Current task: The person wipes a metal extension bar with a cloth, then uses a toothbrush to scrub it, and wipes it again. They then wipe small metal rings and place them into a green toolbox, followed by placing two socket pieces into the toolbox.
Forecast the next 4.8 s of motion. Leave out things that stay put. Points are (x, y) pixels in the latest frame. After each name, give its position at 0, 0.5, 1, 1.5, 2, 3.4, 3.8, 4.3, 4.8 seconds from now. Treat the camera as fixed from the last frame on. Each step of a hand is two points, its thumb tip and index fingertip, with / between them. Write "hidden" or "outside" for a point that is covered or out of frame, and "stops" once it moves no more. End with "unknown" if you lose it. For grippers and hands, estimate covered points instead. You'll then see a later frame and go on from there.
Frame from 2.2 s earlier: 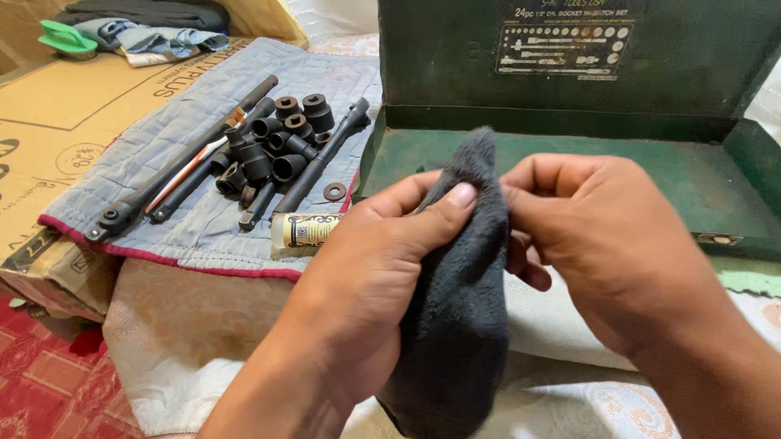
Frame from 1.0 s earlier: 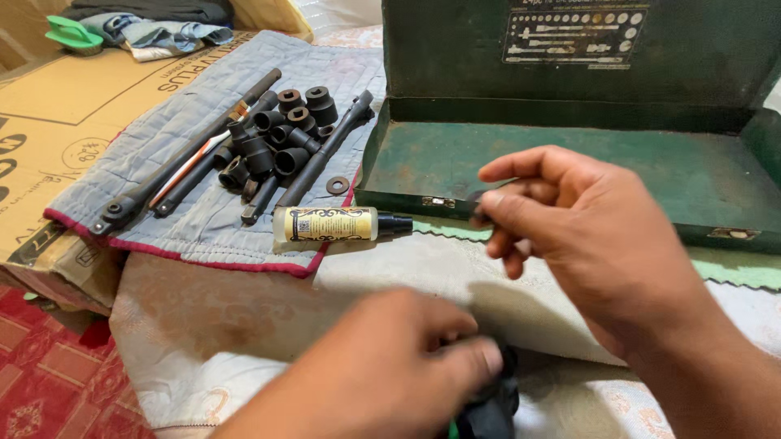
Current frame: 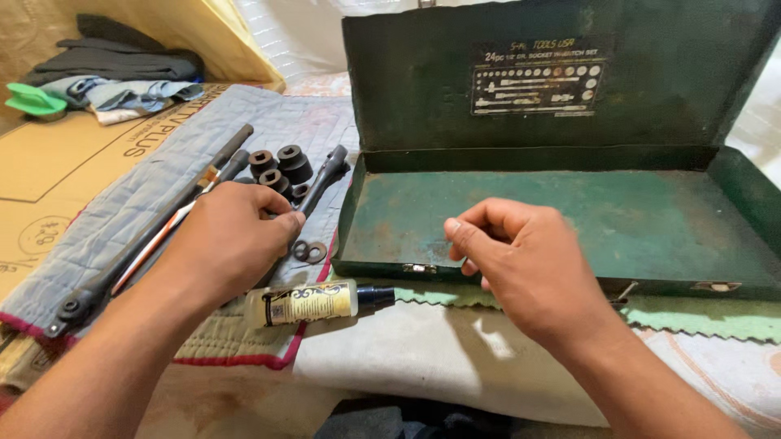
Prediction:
large black socket: (294, 163) (294, 163) (294, 163) (299, 164) (370, 106) (595, 206) (682, 178) (695, 166) (682, 178)
left hand: (302, 217)/(293, 225) (338, 198)/(332, 208) (273, 144)/(262, 127) (294, 165)/(288, 159) (354, 83)/(348, 116) (613, 206)/(576, 189) (644, 208)/(615, 192) (607, 188)/(587, 183) (670, 189)/(656, 190)
right hand: (449, 226)/(454, 255) (461, 198)/(453, 246) (456, 207)/(459, 247) (455, 205)/(457, 246) (457, 201)/(473, 166) (602, 232)/(606, 206) (665, 185)/(681, 202) (691, 181)/(716, 165) (752, 182)/(749, 176)

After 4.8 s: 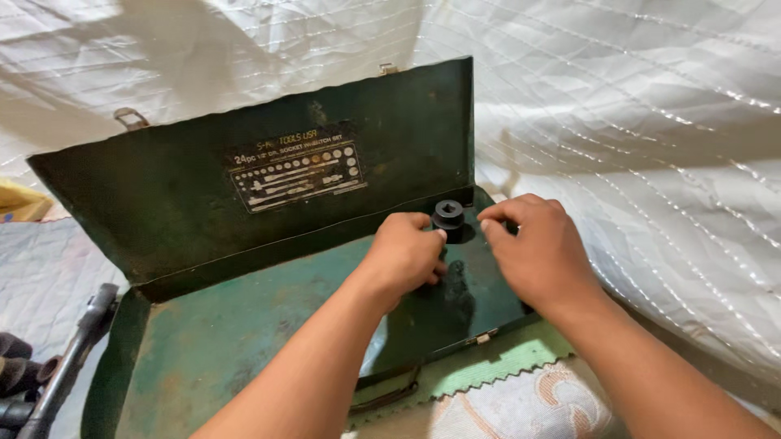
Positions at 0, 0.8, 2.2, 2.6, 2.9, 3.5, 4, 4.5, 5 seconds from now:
large black socket: (449, 219) (468, 198) (465, 204) stops
black socket with rusty top: outside outside outside outside outside outside (20, 343) outside (133, 358)
left hand: (444, 231)/(440, 227) (459, 214)/(467, 220) (345, 264)/(362, 278) (307, 288)/(317, 316) (234, 327)/(237, 358) outside (4, 335)/outside outside (70, 368)/(92, 355)
right hand: (485, 222)/(485, 214) (486, 224)/(482, 217) (463, 200)/(472, 186) (461, 205)/(470, 188) (337, 257)/(360, 268) (232, 329)/(268, 367) (230, 346)/(268, 383) (224, 353)/(253, 371) (118, 427)/(147, 330)

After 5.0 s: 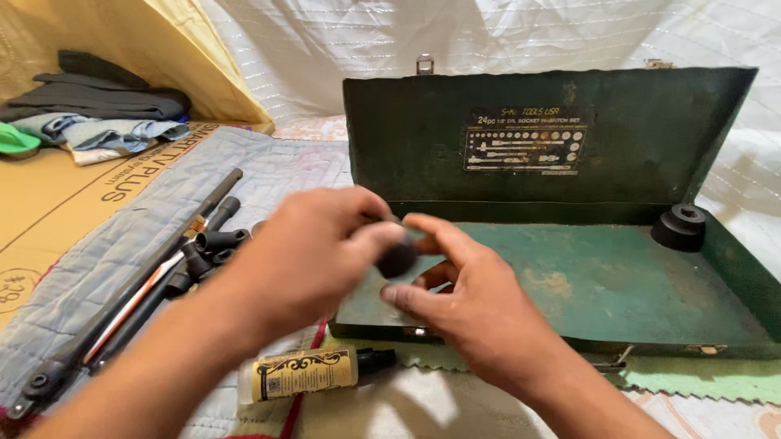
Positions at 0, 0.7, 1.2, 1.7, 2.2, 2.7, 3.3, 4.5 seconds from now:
black socket with rusty top: (393, 250) (443, 262) (446, 256) (542, 248) (606, 223) (643, 216) (639, 217) (652, 215)
left hand: (399, 231)/(391, 232) (450, 266)/(458, 280) (454, 251)/(454, 271) (560, 251)/(547, 252) (617, 229)/(603, 222) (652, 226)/(632, 218) (642, 235)/(622, 218) (647, 233)/(617, 229)
right hand: (393, 293)/(407, 233) (446, 285)/(437, 252) (459, 282)/(460, 250) (550, 279)/(555, 243) (653, 287)/(656, 276) (672, 257)/(694, 259) (663, 237)/(654, 242) (666, 238)/(691, 210)

